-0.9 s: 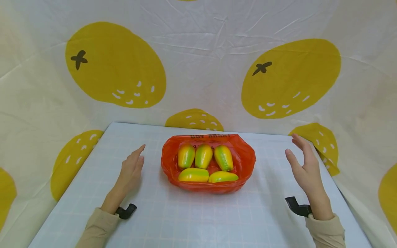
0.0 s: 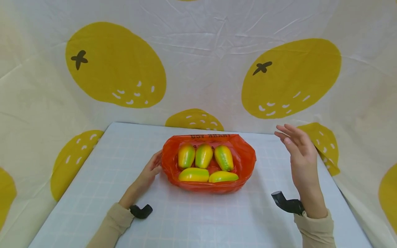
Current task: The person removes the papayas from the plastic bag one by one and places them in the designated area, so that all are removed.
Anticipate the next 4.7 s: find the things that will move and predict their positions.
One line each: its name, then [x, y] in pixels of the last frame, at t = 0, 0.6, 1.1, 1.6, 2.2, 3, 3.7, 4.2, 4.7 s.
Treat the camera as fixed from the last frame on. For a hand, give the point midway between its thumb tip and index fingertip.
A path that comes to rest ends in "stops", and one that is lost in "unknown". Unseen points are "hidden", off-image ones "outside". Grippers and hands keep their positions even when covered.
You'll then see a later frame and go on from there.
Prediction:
left hand: [163, 157] [167, 160] [173, 161] stops
right hand: [286, 132] [266, 121] [243, 120] [219, 130] [212, 140] [217, 152] [222, 156] [221, 158] [219, 157]

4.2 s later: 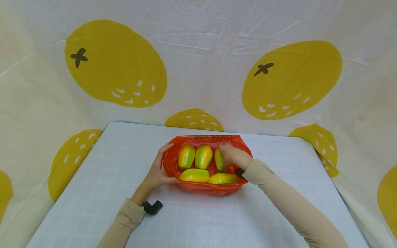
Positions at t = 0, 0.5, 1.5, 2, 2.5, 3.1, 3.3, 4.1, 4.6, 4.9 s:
yellow-green papaya: [223, 159] [222, 157] [223, 151] [230, 147] [248, 139] [274, 139] [275, 140] [266, 145] [263, 150] [263, 151]
right hand: [221, 159] [219, 157] [222, 151] [231, 148] [252, 140] [279, 140] [280, 141] [270, 146] [267, 151] [267, 152]

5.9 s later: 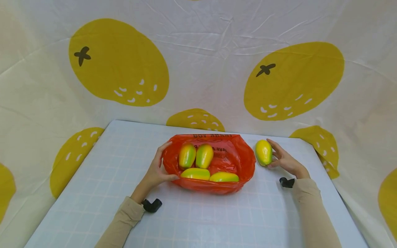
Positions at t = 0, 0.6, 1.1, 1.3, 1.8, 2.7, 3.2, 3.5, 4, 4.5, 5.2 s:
right hand: [268, 153] [269, 154] [272, 146] [273, 144] [271, 136] [247, 135] [228, 147] [221, 160] [221, 178] [219, 183] [218, 183]

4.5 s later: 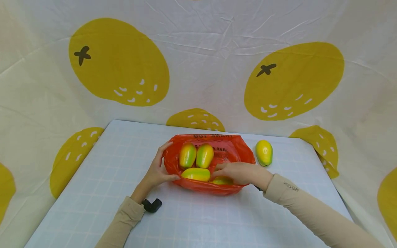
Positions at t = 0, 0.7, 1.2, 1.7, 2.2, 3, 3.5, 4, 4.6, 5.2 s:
yellow-green papaya: [223, 180] [222, 181] [222, 180] [223, 173] [225, 163] [231, 152] [246, 146] [267, 145] [294, 141] [301, 138]
right hand: [220, 183] [218, 183] [219, 181] [221, 172] [225, 163] [231, 154] [248, 148] [273, 147] [300, 142] [309, 137]

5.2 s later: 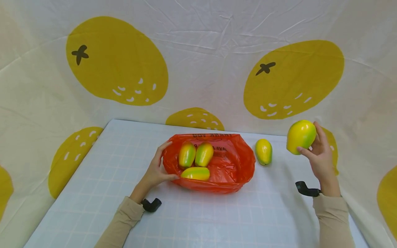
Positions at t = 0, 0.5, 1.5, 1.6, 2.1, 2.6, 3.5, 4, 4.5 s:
yellow-green papaya: [301, 137] [297, 138] [288, 154] [288, 155] [286, 154] stops
right hand: [309, 136] [303, 137] [293, 150] [294, 150] [291, 151] stops

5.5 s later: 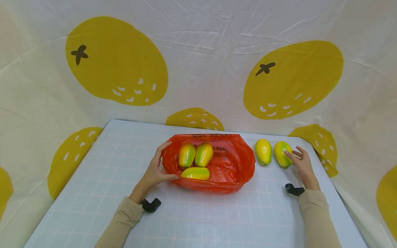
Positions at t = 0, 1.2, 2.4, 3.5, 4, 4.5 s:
right hand: [294, 149] [294, 133] [255, 123] [213, 138] [204, 146] [204, 149]

